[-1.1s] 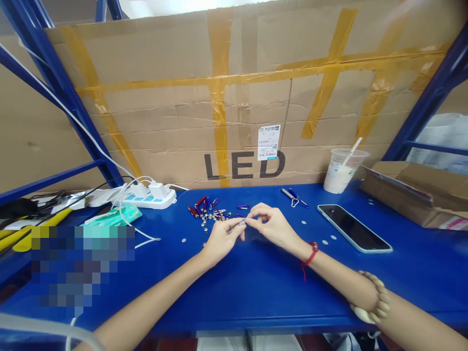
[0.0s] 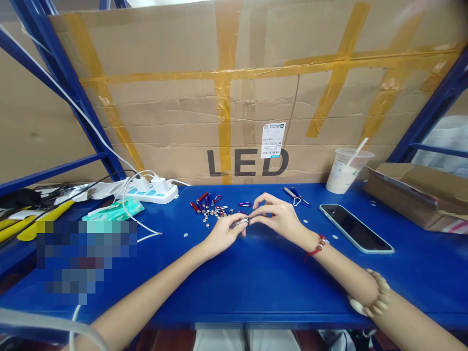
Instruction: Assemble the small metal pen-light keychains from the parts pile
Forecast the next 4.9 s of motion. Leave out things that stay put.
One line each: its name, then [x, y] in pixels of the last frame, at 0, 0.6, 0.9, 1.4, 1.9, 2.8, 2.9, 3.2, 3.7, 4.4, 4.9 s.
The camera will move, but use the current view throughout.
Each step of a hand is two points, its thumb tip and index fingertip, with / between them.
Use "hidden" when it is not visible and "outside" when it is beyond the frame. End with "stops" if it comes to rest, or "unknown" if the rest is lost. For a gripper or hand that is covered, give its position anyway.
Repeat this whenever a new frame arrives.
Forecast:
silver pen-light tube: [241, 221] [241, 226] [241, 225] [235, 216] [227, 205] [186, 191] [187, 193] [197, 194] [220, 203] [213, 202] [217, 203]
left hand: [248, 222]/[251, 227] [245, 227]/[253, 226] [245, 227]/[254, 222] [244, 216]/[245, 213] [234, 201]/[232, 215] [189, 206]/[191, 196] [190, 208]/[192, 198] [203, 206]/[204, 199] [222, 212]/[222, 209] [236, 205]/[219, 204] [239, 206]/[222, 207]
right hand: [249, 218]/[250, 219] [246, 222]/[249, 226] [247, 221]/[250, 226] [251, 208]/[253, 211] [246, 227]/[243, 220] [252, 220]/[248, 224] [251, 221]/[248, 224] [251, 221]/[247, 223] [250, 222]/[246, 224] [244, 218]/[239, 204] [243, 218]/[237, 209]

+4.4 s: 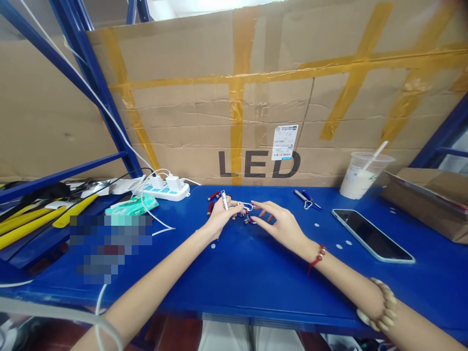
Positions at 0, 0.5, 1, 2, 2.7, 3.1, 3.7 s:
silver pen-light tube: [224, 201] [228, 202] [235, 207] [230, 204] [236, 207] [240, 209] [249, 211]
pen-light piece with silver carabiner: [246, 210] [251, 213] [254, 212] [255, 218] [252, 217] [253, 220] [258, 210]
left hand: [247, 204]/[231, 203] [250, 205]/[233, 206] [257, 210]/[238, 211] [253, 214]/[233, 211] [253, 216]/[239, 212] [254, 217]/[243, 215] [253, 215]/[251, 220]
right hand: [254, 217]/[250, 204] [254, 218]/[248, 208] [257, 215]/[253, 215] [252, 221]/[248, 208] [254, 222]/[246, 216] [253, 223]/[256, 230] [260, 210]/[256, 214]

